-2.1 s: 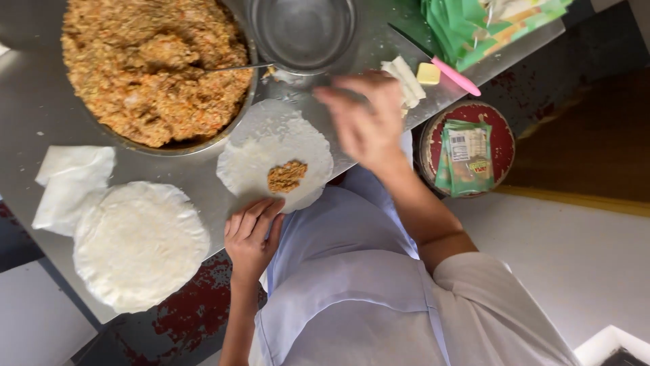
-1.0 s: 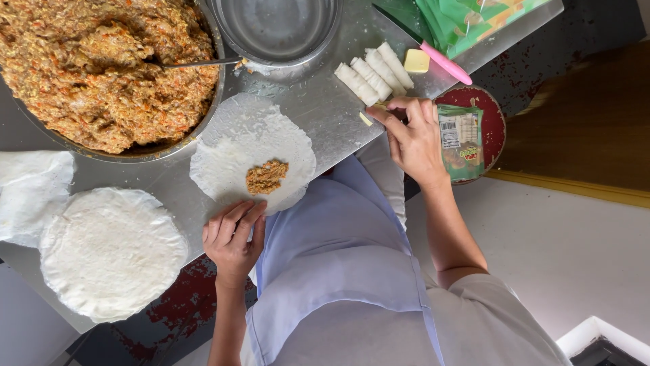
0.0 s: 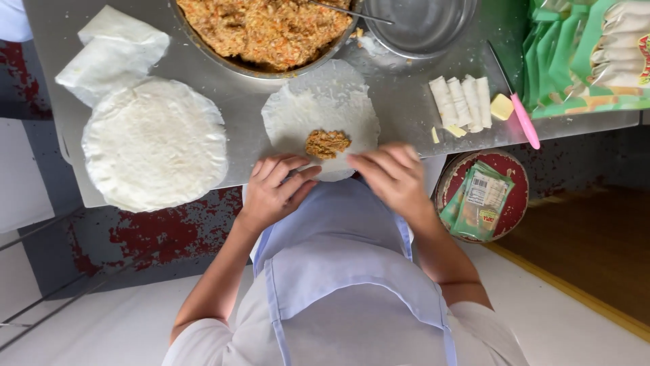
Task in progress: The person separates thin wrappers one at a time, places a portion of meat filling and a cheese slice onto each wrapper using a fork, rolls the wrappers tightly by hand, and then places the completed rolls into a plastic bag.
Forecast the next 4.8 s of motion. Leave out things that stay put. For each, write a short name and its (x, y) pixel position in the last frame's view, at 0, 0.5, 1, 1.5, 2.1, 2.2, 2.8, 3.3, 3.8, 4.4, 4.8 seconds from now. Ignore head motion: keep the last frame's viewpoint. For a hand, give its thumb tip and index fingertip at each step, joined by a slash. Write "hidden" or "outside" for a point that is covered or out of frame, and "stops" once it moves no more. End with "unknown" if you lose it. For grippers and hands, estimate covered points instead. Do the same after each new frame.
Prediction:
thin round wrapper: (321, 118) (321, 118) (319, 111) (321, 107) (319, 106) (320, 107) (324, 105) (319, 105) (323, 106) (326, 103) (330, 91)
small cheese slice: (348, 156) (320, 147) hidden hidden hidden hidden hidden hidden hidden hidden hidden
left hand: (315, 177)/(317, 171) (317, 175)/(320, 176) (316, 145)/(313, 151) (319, 147)/(319, 142) (309, 152)/(309, 137) (303, 160)/(299, 134) (307, 139)/(308, 141) (307, 138)/(317, 130) (320, 122)/(312, 119) (311, 106)/(313, 97) (308, 94)/(315, 84)
right hand: (363, 160)/(354, 160) (328, 159)/(321, 149) (328, 131)/(334, 134) (323, 150)/(323, 140) (335, 151)/(341, 128) (335, 157)/(343, 124) (339, 137)/(334, 131) (326, 140)/(321, 133) (322, 127)/(325, 119) (322, 105)/(325, 97) (329, 82)/(330, 85)

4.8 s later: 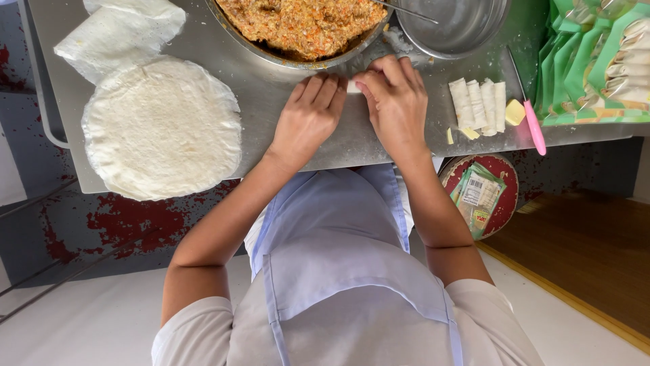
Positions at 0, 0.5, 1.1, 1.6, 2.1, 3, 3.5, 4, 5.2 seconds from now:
thin round wrapper: (352, 86) (353, 70) (445, 106) (465, 98) (447, 90) (446, 109) stops
thin round wrapper: hidden hidden hidden hidden hidden hidden hidden (121, 162) (136, 174)
thin layer of round wrappers: hidden hidden hidden hidden hidden hidden hidden (135, 160) (118, 170)
left hand: (334, 88)/(341, 79) (334, 84)/(346, 64) (422, 129)/(435, 100) (371, 129)/(378, 117) (427, 122)/(453, 101) (133, 108)/(113, 108) (26, 241)/(30, 231) (115, 201)/(82, 188) (110, 169)/(57, 139)
right hand: (359, 77)/(359, 80) (358, 67)/(363, 65) (440, 124)/(449, 122) (470, 99)/(480, 88) (455, 72)/(457, 78) (342, 215)/(350, 216) (124, 218)/(114, 191) (140, 150)/(151, 143) (155, 153)/(116, 136)

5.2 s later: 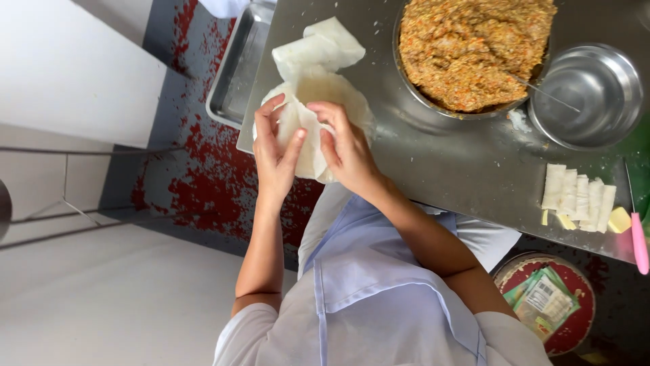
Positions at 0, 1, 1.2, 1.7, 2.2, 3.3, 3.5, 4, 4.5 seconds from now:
thin round wrapper: (310, 137) (364, 155) (389, 155) (460, 196) (421, 242) (454, 179) (460, 172) (468, 167) (468, 167)
thin layer of round wrappers: (292, 132) (321, 159) (322, 156) (313, 135) stops
folded wrapper scraps: (318, 51) (318, 51) (318, 51) (327, 45) (337, 18) hidden hidden hidden hidden
left hand: (302, 126)/(282, 96) (299, 127)/(300, 130) (289, 123)/(291, 129) (310, 45)/(310, 15) outside/(330, 14) (428, 155)/(432, 145) (426, 149)/(438, 133) (432, 166)/(436, 148) (427, 164)/(433, 143)
right hand: (325, 129)/(312, 108) (380, 120)/(377, 121) (430, 124)/(427, 126) (467, 188)/(465, 181) (418, 228)/(408, 228) (477, 168)/(493, 140) (487, 153)/(500, 138) (539, 130)/(558, 120) (448, 155)/(466, 127)

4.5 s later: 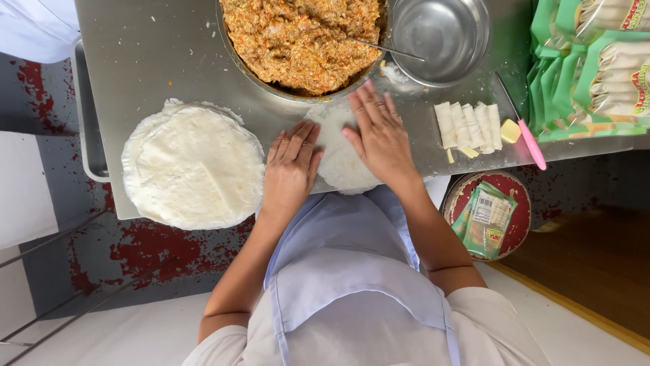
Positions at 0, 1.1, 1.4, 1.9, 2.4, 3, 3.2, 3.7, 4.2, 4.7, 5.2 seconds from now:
metal fork: (386, 49) (386, 49) (368, 34) (401, 4) (369, 31) (380, 10) (359, 30) (400, 50) (411, 149) (405, 153) (393, 160)
portion of meat filling: hidden hidden hidden hidden hidden hidden hidden (355, 42) (375, 151) (364, 158) (350, 162)
left hand: (322, 150)/(319, 127) (325, 155)/(322, 130) (325, 154)/(319, 130) (325, 156)/(320, 136) (325, 156)/(319, 136) (325, 156)/(319, 136) (325, 156)/(319, 136) (324, 157)/(319, 137) (327, 158)/(322, 140) (347, 194)/(348, 192) (342, 193)/(347, 192)
right hand: (339, 132)/(345, 98) (394, 86)/(403, 58) (390, 22)/(386, 35) (449, 2)/(443, 18) (397, 30)/(389, 34) (391, 9)/(405, 16) (370, 21)/(381, 31) (421, 50)/(427, 63) (426, 150)/(430, 154) (419, 152)/(422, 157) (408, 160)/(408, 164)

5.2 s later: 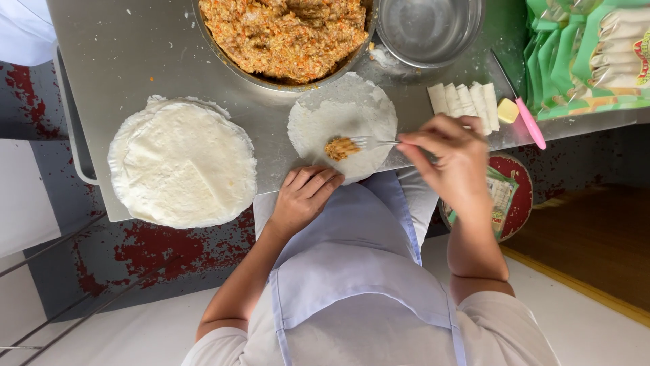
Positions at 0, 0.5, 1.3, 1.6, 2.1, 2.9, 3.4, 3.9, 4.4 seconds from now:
metal fork: (386, 142) (368, 148) (382, 154) (375, 134) (374, 132) (373, 132) (370, 7) (340, 36) (340, 36)
right hand: (401, 141)/(402, 146) (391, 147)/(390, 152) (406, 155)/(408, 159) (394, 135)/(395, 140) (394, 130)/(396, 145) (388, 128)/(391, 128) (385, 26)/(389, 22) (436, 139)/(436, 131) (475, 140)/(471, 132)

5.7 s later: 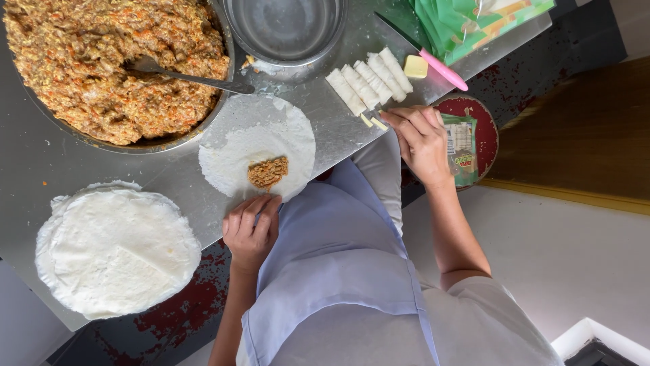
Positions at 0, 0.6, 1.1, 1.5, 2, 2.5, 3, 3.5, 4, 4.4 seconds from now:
thin round wrapper: (257, 148) (257, 148) (257, 148) (252, 142) (250, 137) (251, 139) (253, 136) (257, 137) (250, 136) (249, 136)
small cheese slice: (379, 114) (297, 180) (255, 181) hidden hidden hidden hidden hidden hidden hidden
left hand: (273, 201)/(279, 198) (272, 205)/(273, 203) (268, 205)/(271, 205) (258, 196)/(255, 191) (257, 180)/(253, 174) (252, 179)/(252, 176) (250, 197)/(237, 172) (234, 188)/(236, 186) (248, 183)/(256, 176) (250, 174)/(248, 173)
right hand: (392, 119)/(381, 117) (308, 176)/(305, 179) (270, 193)/(257, 180) (268, 179)/(273, 176) (259, 176)/(249, 164) (259, 176)/(258, 170) (277, 183)/(270, 148) (300, 150)/(293, 147) (264, 165)/(255, 163) (260, 168)/(256, 166)

